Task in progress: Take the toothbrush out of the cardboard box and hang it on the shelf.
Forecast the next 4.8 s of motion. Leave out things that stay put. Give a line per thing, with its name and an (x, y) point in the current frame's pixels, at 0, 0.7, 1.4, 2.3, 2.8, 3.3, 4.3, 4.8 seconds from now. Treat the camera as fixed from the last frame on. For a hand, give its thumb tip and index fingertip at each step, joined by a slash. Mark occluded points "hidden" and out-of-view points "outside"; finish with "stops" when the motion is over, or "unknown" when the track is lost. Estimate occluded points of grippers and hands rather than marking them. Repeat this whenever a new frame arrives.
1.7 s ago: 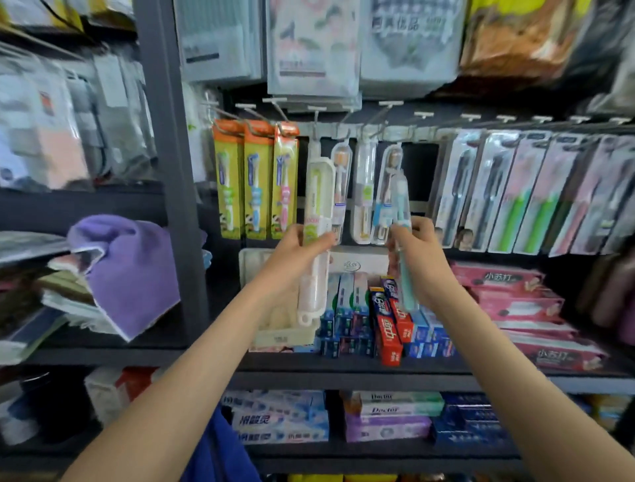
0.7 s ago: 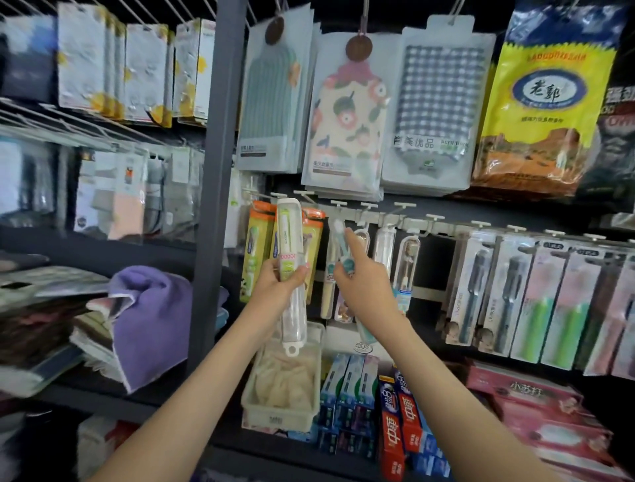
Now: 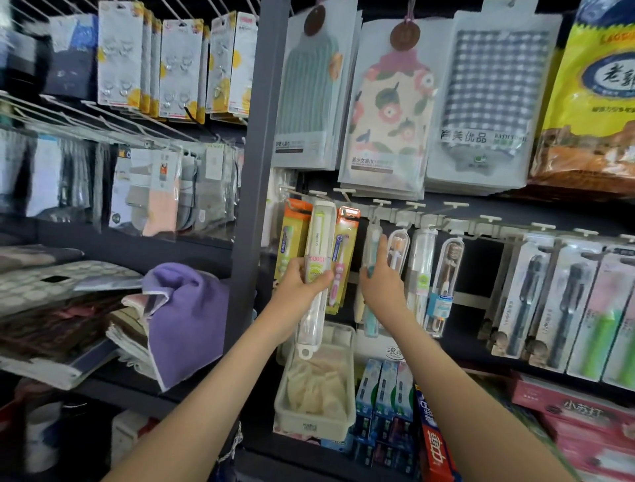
green toothbrush in translucent white case: (316, 278) (333, 322) (441, 282) (425, 278) stops
left hand: (332, 270)/(320, 256) (357, 327)/(350, 291) (377, 271)/(377, 232) (374, 275)/(411, 237) (395, 433)/(397, 391) outside outside outside
right hand: (364, 267)/(388, 235) (363, 324)/(332, 277) (426, 283)/(468, 244) (417, 298)/(451, 267) (413, 402)/(432, 360) outside outside outside

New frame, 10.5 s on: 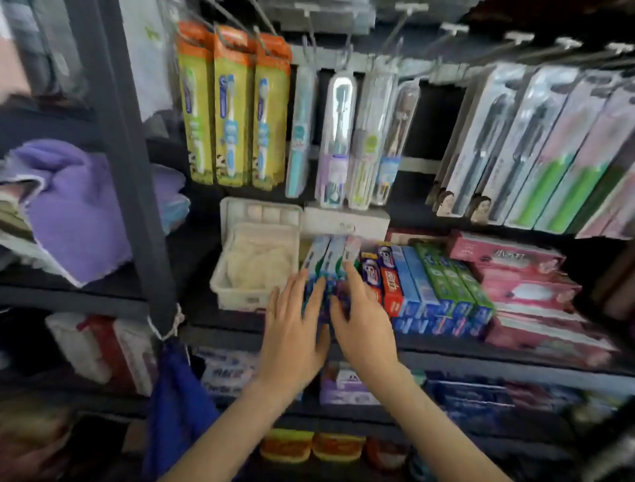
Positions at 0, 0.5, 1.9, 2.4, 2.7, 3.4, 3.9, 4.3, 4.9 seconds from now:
grey toothbrush in white card pack: hidden hidden outside outside outside (339, 383) (325, 341) (378, 293) (488, 233)
grey toothbrush in white card pack: hidden hidden hidden outside outside (242, 394) (273, 315) (333, 281) (433, 212)
left hand: (326, 332)/(317, 278) outside outside outside outside (256, 338)/(256, 390) (287, 334)/(295, 318) (356, 308)/(353, 284) (463, 228)/(445, 208)
right hand: (331, 295)/(344, 253) outside outside outside outside (353, 319)/(335, 341) (311, 301)/(312, 285) (363, 252)/(360, 237) (499, 223)/(495, 201)

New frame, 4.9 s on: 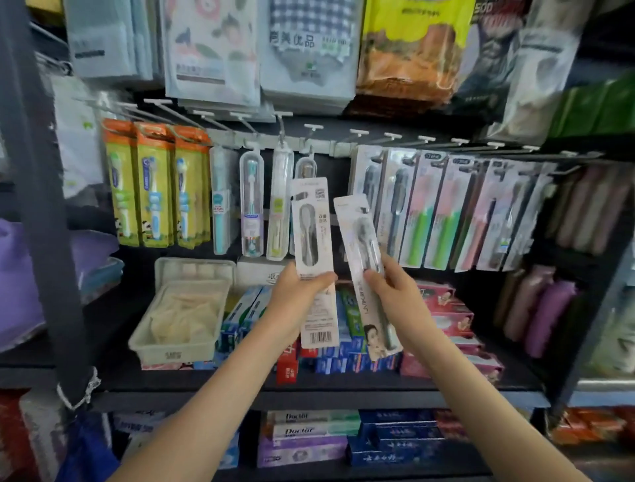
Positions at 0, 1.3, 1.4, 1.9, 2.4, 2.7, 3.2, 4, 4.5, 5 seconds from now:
grey toothbrush in white card pack: (367, 275) (378, 213) (378, 215) (393, 210) (407, 207) (404, 196) (378, 206) (371, 215) (365, 221) (365, 221)
grey toothbrush in white card pack: (315, 262) (306, 232) (307, 236) (300, 249) (330, 239) (343, 236) (334, 233) (366, 224) (382, 192) (388, 206)
left hand: (336, 273)/(325, 258) (328, 242)/(315, 224) (328, 244)/(312, 227) (318, 263)/(309, 245) (348, 254)/(341, 241) (360, 250)/(356, 236) (350, 246)/(346, 233) (361, 235)/(371, 233) (359, 220)/(348, 191) (351, 231)/(342, 200)
right hand: (363, 267)/(363, 250) (388, 206)/(396, 185) (387, 209)/(395, 187) (394, 207)/(390, 179) (417, 200)/(416, 178) (414, 193)/(414, 171) (384, 203)/(397, 184) (355, 202)/(378, 178) (372, 194)/(393, 157) (378, 188)/(402, 162)

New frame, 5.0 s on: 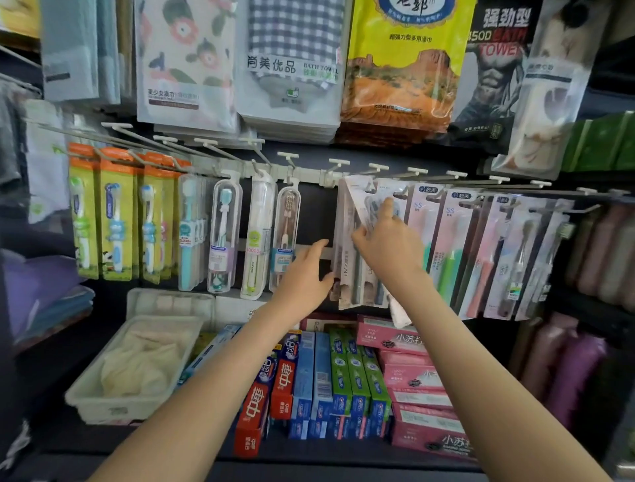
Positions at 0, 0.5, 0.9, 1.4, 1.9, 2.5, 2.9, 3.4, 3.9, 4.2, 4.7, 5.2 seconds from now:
grey toothbrush in white card pack: (377, 244) (352, 231) (352, 234) hidden hidden hidden hidden hidden hidden hidden (330, 252) (330, 252)
dark grey toothbrush in white card pack: hidden hidden hidden hidden hidden hidden hidden outside outside outside (253, 411) (345, 248)
grey-green toothbrush in white card pack: hidden hidden hidden hidden hidden hidden hidden outside outside outside (205, 360) (236, 232)
left hand: (334, 270)/(326, 234) (345, 275)/(333, 237) (333, 305)/(322, 269) outside outside outside outside outside outside outside (235, 395)/(239, 378) (252, 235)/(262, 244)
right hand: (365, 223)/(392, 194) (339, 223)/(379, 200) (333, 270)/(372, 235) outside outside outside outside outside outside outside (260, 367)/(263, 354) (330, 217)/(344, 187)

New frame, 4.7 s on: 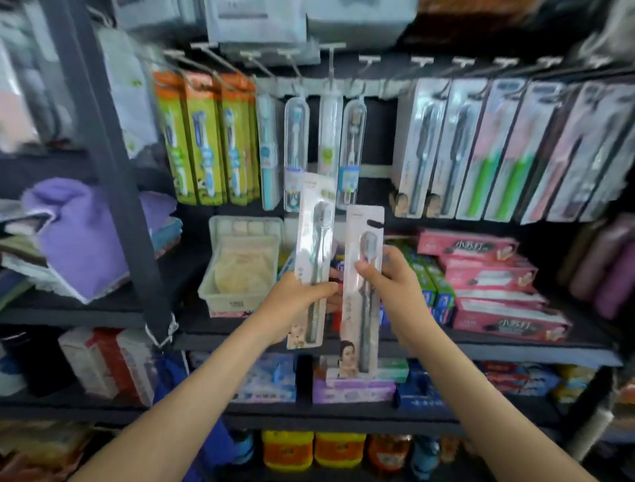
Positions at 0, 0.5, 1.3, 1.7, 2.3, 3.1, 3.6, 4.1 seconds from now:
dark grey toothbrush in white card pack: (361, 293) (430, 157) (429, 159) (434, 151) (387, 157) (390, 143) stops
grey-green toothbrush in white card pack: (313, 260) (326, 151) (332, 156) (340, 161) (326, 170) (439, 168) (422, 161) (426, 162)
left hand: (341, 284)/(341, 273) (342, 152)/(349, 160) (351, 159)/(356, 165) (360, 163)/(366, 175) (345, 174)/(349, 175) (378, 113)/(371, 66) (356, 121)/(367, 70) (353, 118)/(366, 63)
right hand: (359, 263)/(360, 254) (413, 128)/(424, 96) (425, 121)/(435, 98) (426, 111)/(426, 93) (394, 137)/(403, 116) (418, 128)/(435, 91) (407, 122)/(426, 86) (417, 109)/(433, 90)

